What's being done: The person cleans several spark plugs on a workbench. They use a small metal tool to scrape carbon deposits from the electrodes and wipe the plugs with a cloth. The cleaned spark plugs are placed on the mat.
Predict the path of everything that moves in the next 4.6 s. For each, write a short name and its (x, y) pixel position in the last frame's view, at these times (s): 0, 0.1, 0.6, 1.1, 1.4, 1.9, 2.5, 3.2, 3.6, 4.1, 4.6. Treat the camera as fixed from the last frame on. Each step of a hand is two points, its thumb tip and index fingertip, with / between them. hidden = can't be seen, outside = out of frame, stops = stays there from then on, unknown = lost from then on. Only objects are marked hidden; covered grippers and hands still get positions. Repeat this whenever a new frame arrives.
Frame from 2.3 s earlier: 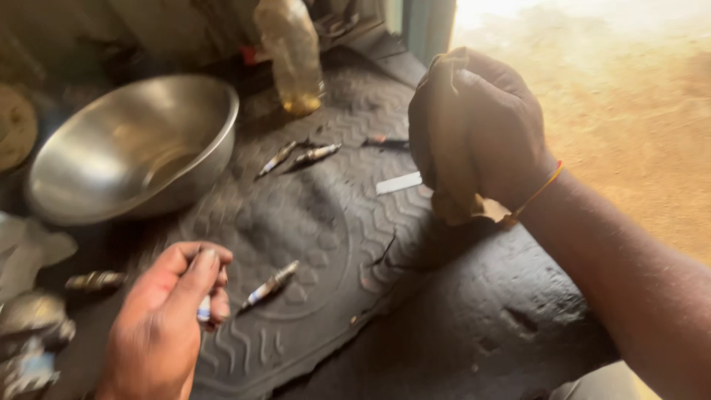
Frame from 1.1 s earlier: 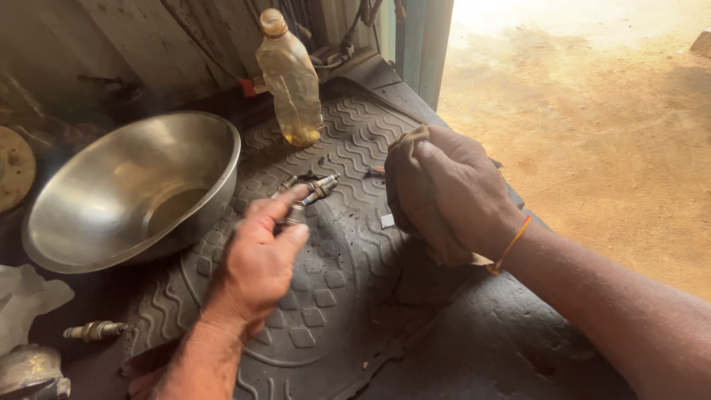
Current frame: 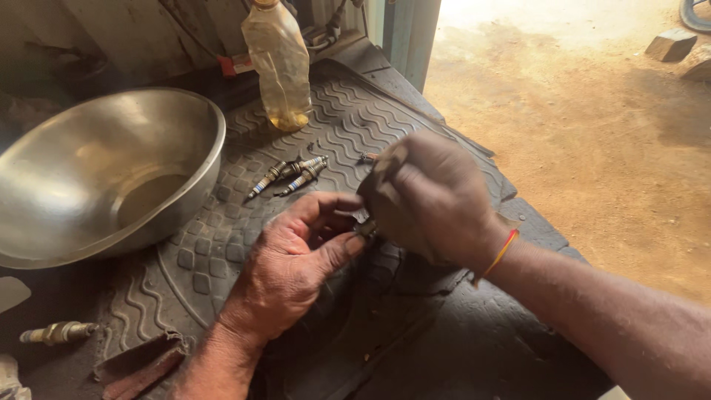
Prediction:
spark plug with blue-striped white insulator: (362, 230) (352, 227) (322, 205) (272, 172) (303, 181) (368, 230) (375, 232) (390, 242) (392, 246) (392, 242) (394, 240)
dirty tan cloth rag: (398, 206) (418, 189) (430, 242) (318, 325) (304, 345) (321, 366) stops
flat silver cutter blade: (402, 207) (402, 207) (402, 207) (402, 207) (402, 207) (407, 205) (408, 159) (443, 221) (440, 222) (438, 224) (444, 226)
left hand: (362, 241)/(366, 211) (357, 242)/(359, 199) (336, 222)/(323, 205) (289, 190)/(269, 168) (318, 217)/(293, 185) (376, 241)/(368, 230) (388, 244)/(375, 229) (404, 255)/(389, 242) (405, 256)/(395, 240) (403, 252)/(394, 241) (401, 247)/(394, 239)
right hand: (392, 164)/(379, 171) (426, 145)/(411, 151) (371, 257)/(361, 243) (374, 372)/(320, 341) (324, 337)/(293, 314) (404, 214)/(403, 199) (392, 183)/(399, 178) (428, 237)/(439, 232) (424, 236)/(435, 229) (423, 236)/(442, 235) (427, 237)/(442, 238)

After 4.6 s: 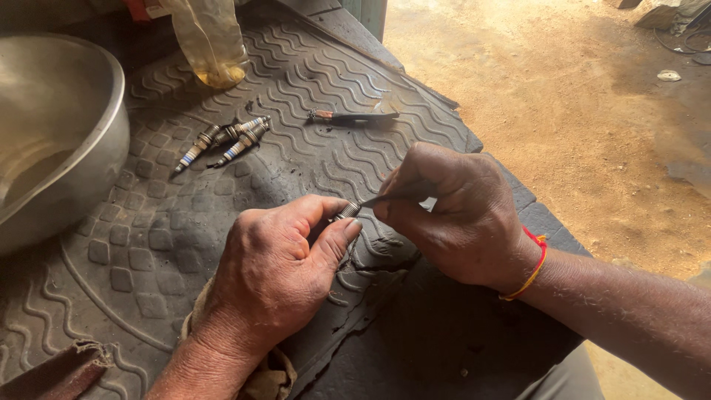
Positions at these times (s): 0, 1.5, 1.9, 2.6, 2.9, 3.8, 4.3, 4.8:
spark plug with blue-striped white insulator: (345, 213) (348, 212) (350, 212) (349, 211) (347, 209) (303, 182) (308, 187) (313, 188)
flat silver cutter blade: (398, 196) (397, 191) (397, 189) (398, 191) (396, 191) (344, 167) (350, 162) (350, 164)
left hand: (353, 222)/(346, 212) (355, 218)/(348, 214) (357, 217)/(347, 212) (354, 218)/(348, 211) (355, 212)/(347, 206) (305, 187)/(298, 178) (312, 191)/(305, 180) (313, 191)/(307, 183)
right hand: (382, 208)/(399, 207) (384, 200)/(395, 199) (382, 195)/(398, 195) (378, 197)/(397, 198) (379, 201)/(392, 199) (334, 178)/(343, 169) (344, 174)/(353, 166) (335, 166)/(353, 161)

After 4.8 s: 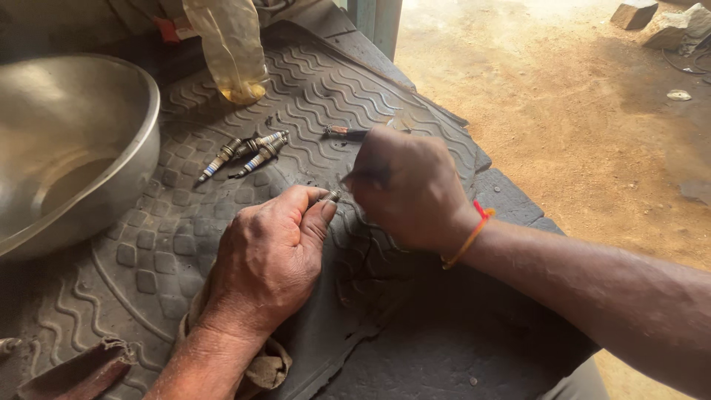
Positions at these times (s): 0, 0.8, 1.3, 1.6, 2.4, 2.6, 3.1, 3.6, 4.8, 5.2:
spark plug with blue-striped white insulator: (329, 198) (321, 191) (326, 197) (325, 193) (328, 197) (319, 206) (319, 186) (328, 194) (337, 209) (329, 207)
flat silver cutter blade: (366, 176) (363, 176) (365, 172) (365, 162) (366, 170) (364, 170) (363, 167) (378, 137) hidden hidden
small black-handled wire brush: (351, 133) (351, 133) (351, 133) (351, 133) (351, 133) (351, 133) (351, 133) (351, 133) (355, 138) (363, 175)
left hand: (329, 201)/(323, 193) (312, 188)/(313, 206) (317, 191)/(311, 205) (319, 190)/(315, 204) (314, 186)/(318, 223) (336, 205)/(326, 207) (313, 186)/(325, 207) (321, 194)/(322, 202) (334, 210)/(327, 199) (321, 213)/(309, 213)
right hand: (349, 178)/(366, 174) (347, 191)/(356, 180) (342, 177)/(364, 171) (343, 170)/(367, 172) (349, 181)/(365, 177) (345, 182)/(361, 172) (346, 180)/(360, 173) (362, 139)/(383, 141) (388, 141)/(389, 136) (386, 158)/(384, 156)

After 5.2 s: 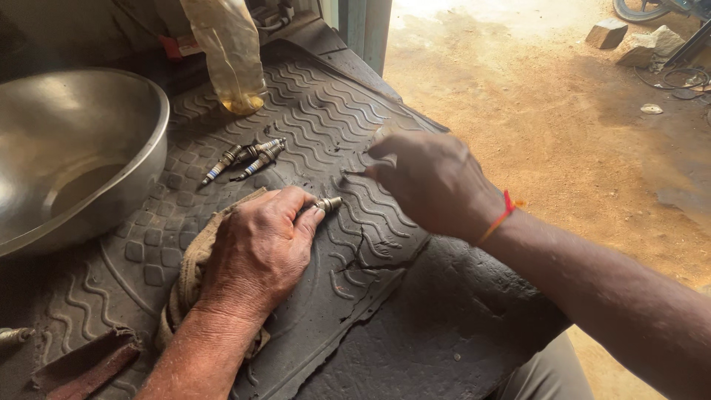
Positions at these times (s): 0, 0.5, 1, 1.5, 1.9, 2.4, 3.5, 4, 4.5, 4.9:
small black-handled wire brush: (358, 173) (362, 183) (352, 220) (346, 205) (345, 203) (346, 222) (347, 200) (352, 194) (346, 212) (350, 207)
left hand: (319, 209)/(309, 210) (322, 211)/(312, 208) (324, 205)/(308, 219) (323, 202)/(310, 213) (320, 208)/(304, 221) (317, 196)/(298, 212) (319, 215)/(302, 214) (315, 199)/(294, 215) (318, 197)/(299, 218) (318, 195)/(302, 217)
right hand: (378, 159)/(377, 159) (378, 194)/(369, 179) (368, 228)/(353, 214) (371, 226)/(349, 206) (362, 213)/(347, 197) (368, 241)/(351, 225) (367, 222)/(354, 207) (368, 216)/(357, 202) (365, 227)/(354, 218) (370, 232)/(350, 212)

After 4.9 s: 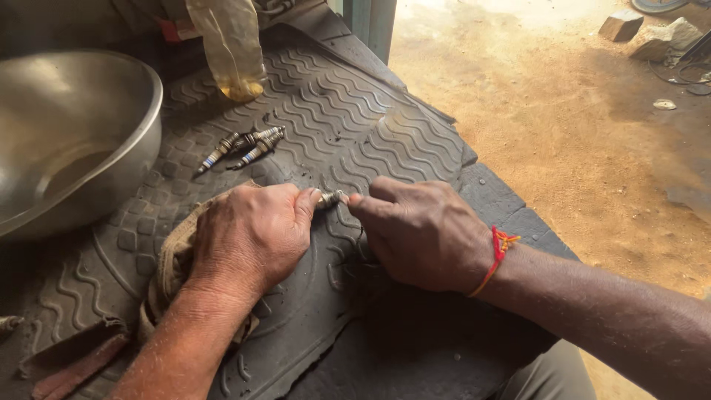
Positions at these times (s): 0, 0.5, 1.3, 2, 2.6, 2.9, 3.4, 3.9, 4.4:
left hand: (313, 186)/(298, 208) (311, 185)/(295, 209) (317, 196)/(290, 216) (322, 192)/(298, 212) (316, 193)/(301, 211) (316, 195)/(297, 213) (314, 198)/(302, 217) (310, 187)/(292, 216) (323, 199)/(285, 203)
right hand: (367, 225)/(346, 204) (367, 218)/(348, 195) (361, 218)/(340, 197) (362, 227)/(345, 216) (362, 228)/(347, 214) (357, 217)/(344, 201) (365, 210)/(352, 196) (369, 236)/(349, 219) (371, 233)/(357, 222)

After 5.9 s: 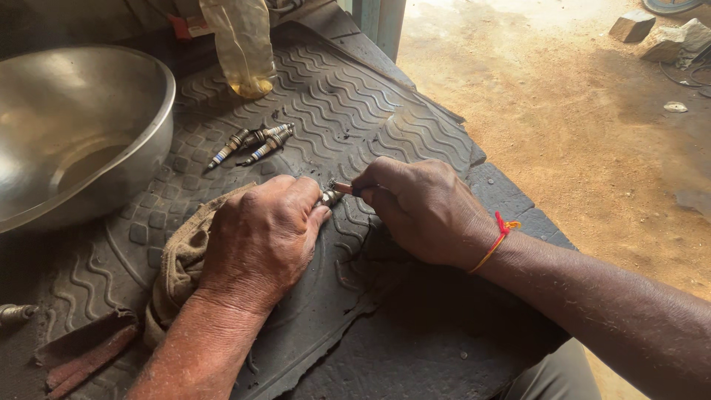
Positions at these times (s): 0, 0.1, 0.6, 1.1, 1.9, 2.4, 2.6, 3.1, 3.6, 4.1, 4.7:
dirty tan cloth rag: (183, 261) (183, 261) (183, 261) (183, 261) (183, 261) (183, 261) (183, 261) (220, 276) (255, 266) (235, 292) (193, 282)
left hand: (327, 208)/(306, 208) (327, 208)/(306, 210) (330, 200)/(307, 215) (325, 208)/(304, 206) (321, 194)/(300, 206) (324, 195)/(300, 207) (263, 184)/(236, 183) (235, 178)/(221, 193) (292, 215)/(292, 210) (281, 171)/(239, 130) (316, 197)/(299, 203)
right hand: (364, 194)/(359, 187) (364, 194)/(357, 189) (369, 205)/(357, 197) (370, 203)/(358, 194) (364, 202)/(343, 190) (367, 207)/(349, 192) (367, 206)/(353, 192) (367, 207)/(353, 194) (366, 208)/(351, 193) (368, 208)/(354, 197) (367, 208)/(349, 193)

